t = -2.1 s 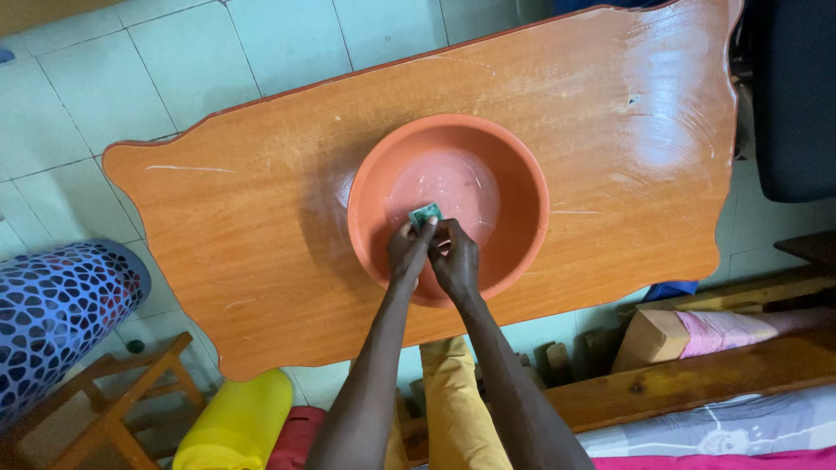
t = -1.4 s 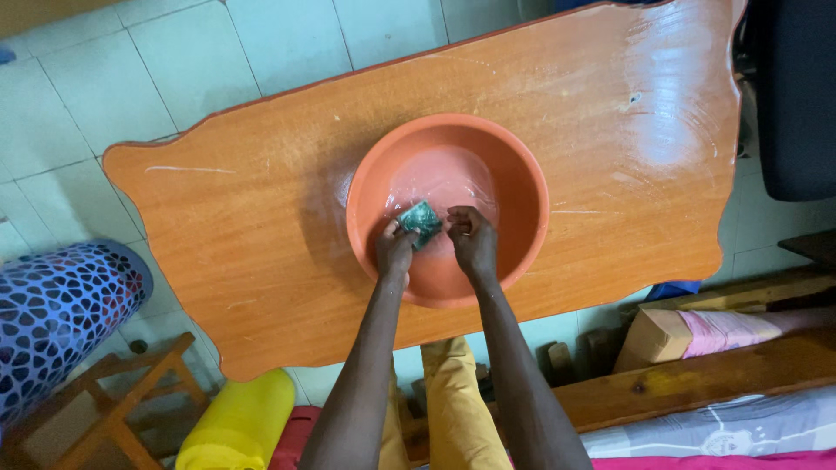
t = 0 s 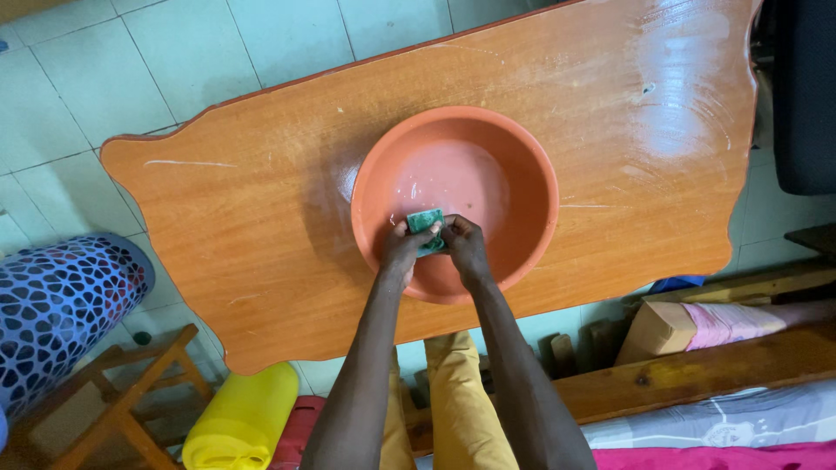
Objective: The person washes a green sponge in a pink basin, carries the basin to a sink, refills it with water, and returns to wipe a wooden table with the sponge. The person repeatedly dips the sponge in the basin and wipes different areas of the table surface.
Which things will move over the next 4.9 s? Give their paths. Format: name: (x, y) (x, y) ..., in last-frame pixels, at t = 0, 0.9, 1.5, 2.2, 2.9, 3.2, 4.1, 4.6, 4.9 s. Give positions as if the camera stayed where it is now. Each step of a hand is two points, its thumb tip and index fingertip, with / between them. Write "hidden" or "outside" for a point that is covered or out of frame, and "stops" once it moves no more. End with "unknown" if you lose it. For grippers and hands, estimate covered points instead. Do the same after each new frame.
green sponge: (426, 228) (423, 210) (402, 211) (424, 207) (428, 225) (420, 218) (424, 217) (418, 223) (402, 212)
left hand: (435, 229)/(431, 224) (429, 223)/(423, 199) (415, 207)/(409, 198) (428, 215)/(435, 207) (433, 217)/(431, 214) (427, 220)/(412, 199) (427, 205)/(437, 220) (423, 206)/(423, 210) (418, 217)/(411, 204)
right hand: (441, 227)/(433, 227) (471, 196)/(461, 191) (418, 173)/(409, 195) (433, 210)/(442, 212) (467, 221)/(460, 216) (478, 171)/(462, 173) (466, 219)/(457, 215) (496, 188)/(488, 182) (447, 157)/(432, 159)

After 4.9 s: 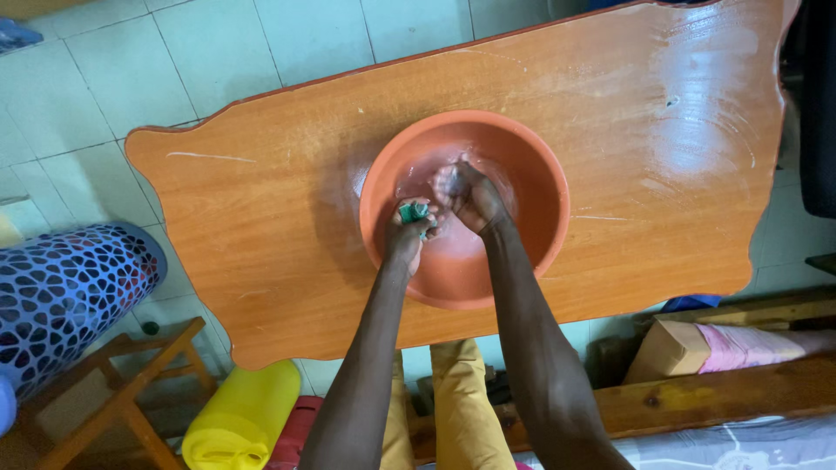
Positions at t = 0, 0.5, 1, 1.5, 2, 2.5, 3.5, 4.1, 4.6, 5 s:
green sponge: (414, 215) (430, 221) (439, 231) (424, 230) (416, 230) (431, 221) (436, 232) (416, 234) (421, 220) (417, 221)
left hand: (429, 221)/(423, 207) (418, 204)/(435, 211) (426, 204)/(443, 199) (429, 224)/(435, 224) (428, 226)/(419, 215) (431, 222)/(435, 212) (428, 205)/(435, 230) (425, 231)/(422, 223) (422, 222)/(431, 216) (420, 206)/(433, 218)
right hand: (462, 161)/(447, 163) (407, 272)/(398, 259) (439, 235)/(446, 228) (442, 223)/(446, 235) (509, 161)/(496, 158) (409, 250)/(400, 241) (435, 246)/(440, 227) (514, 198)/(508, 192) (419, 250)/(409, 238) (444, 261)/(435, 248)

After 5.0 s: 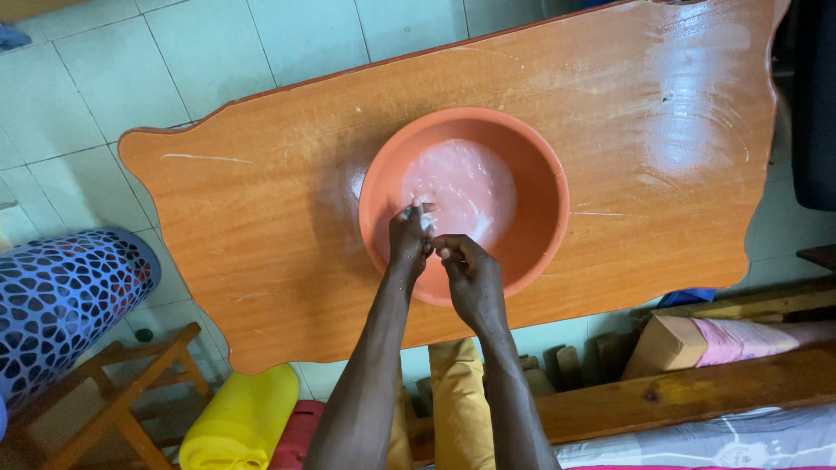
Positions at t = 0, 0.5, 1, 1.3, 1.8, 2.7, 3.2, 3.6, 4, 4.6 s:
green sponge: (417, 217) (432, 220) (451, 226) (453, 234) (453, 242) (487, 176) (485, 168) (450, 207) (449, 224) (428, 242)
left hand: (419, 202)/(432, 213) (394, 197)/(435, 203) (444, 225)/(455, 223) (449, 233)/(446, 227) (453, 250)/(448, 231) (431, 201)/(433, 200) (429, 207)/(436, 207) (445, 205)/(441, 195) (423, 200)/(432, 217) (417, 202)/(428, 229)
right hand: (445, 254)/(437, 242) (450, 242)/(456, 224) (444, 240)/(460, 218) (450, 231)/(470, 240) (456, 233)/(457, 235) (490, 192)/(512, 184) (485, 188)/(489, 172) (464, 200)/(454, 199) (432, 213)/(445, 218) (431, 196)/(429, 225)

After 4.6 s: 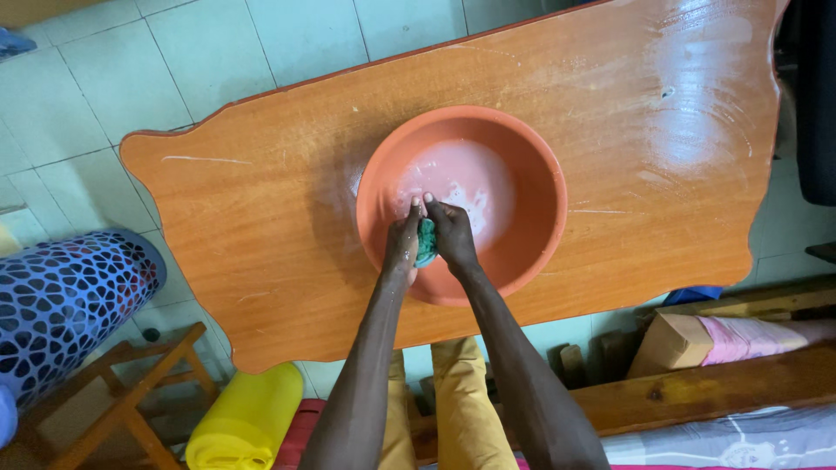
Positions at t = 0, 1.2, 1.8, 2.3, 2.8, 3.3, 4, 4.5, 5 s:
green sponge: (426, 240) (406, 224) (429, 211) (429, 220) hidden hidden (435, 245) (451, 247) (452, 261)
left hand: (414, 200)/(426, 227) (413, 228)/(406, 206) (426, 216)/(434, 195) (418, 196)/(429, 222) (436, 210)/(451, 229) (419, 208)/(426, 232) (418, 215)/(425, 210) (368, 246)/(351, 231) (387, 261)/(388, 258)
right hand: (428, 194)/(426, 224) (494, 161)/(483, 154) (405, 249)/(393, 237) (456, 233)/(449, 228) (449, 232)/(448, 229) (454, 229)/(450, 229) (434, 240)/(427, 234) (433, 232)/(441, 249) (439, 242)/(435, 240)

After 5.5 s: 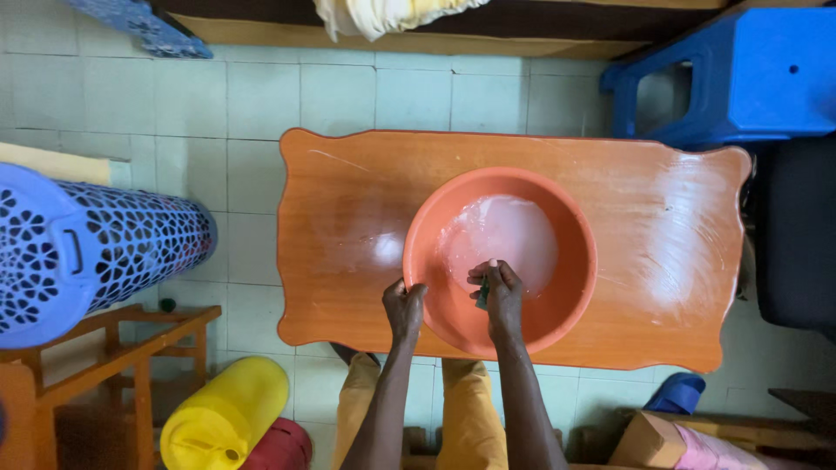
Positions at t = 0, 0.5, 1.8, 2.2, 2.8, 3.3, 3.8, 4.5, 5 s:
green sponge: (485, 290) (348, 312) outside outside outside outside outside outside outside
orange-pink plastic basin: (500, 262) (302, 298) outside outside outside outside outside outside outside
left hand: (421, 286)/(419, 294) (227, 347)/(233, 348) outside outside outside outside outside outside outside
right hand: (493, 261)/(478, 269) (303, 312)/(301, 310) outside outside outside outside outside outside outside

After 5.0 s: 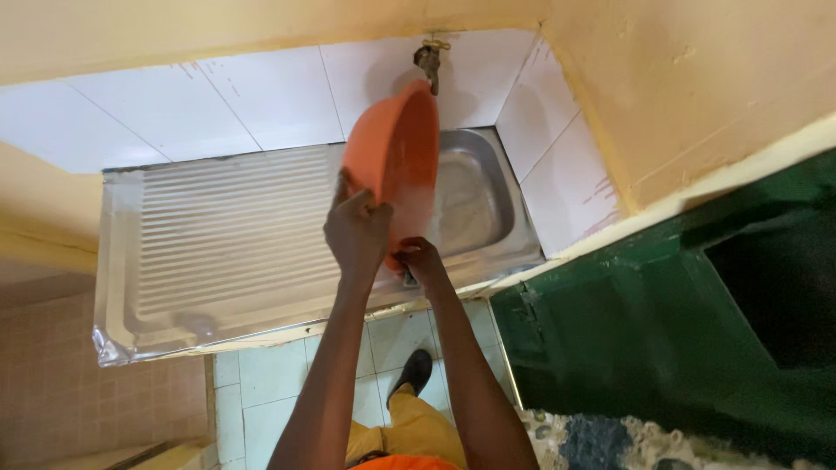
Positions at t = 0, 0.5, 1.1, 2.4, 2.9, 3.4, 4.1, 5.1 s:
green sponge: (409, 277) (403, 278) (397, 280) (286, 242) stops
orange-pink plastic basin: (395, 170) (383, 169) (377, 182) (260, 216) (260, 216) (260, 216) (260, 216) (267, 212)
left hand: (381, 209)/(373, 210) (402, 204)/(405, 196) (342, 224)/(339, 214) (304, 181)/(307, 178) (390, 99)/(407, 123) (419, 122)/(423, 130) (433, 128)/(444, 125) (329, 162)/(332, 157)
right hand: (398, 250)/(400, 244) (376, 243)/(370, 239) (384, 255)/(384, 244) (351, 166)/(353, 159) (411, 23)/(421, 39) (437, 118)/(426, 122) (426, 117)/(427, 116) (347, 171)/(353, 175)

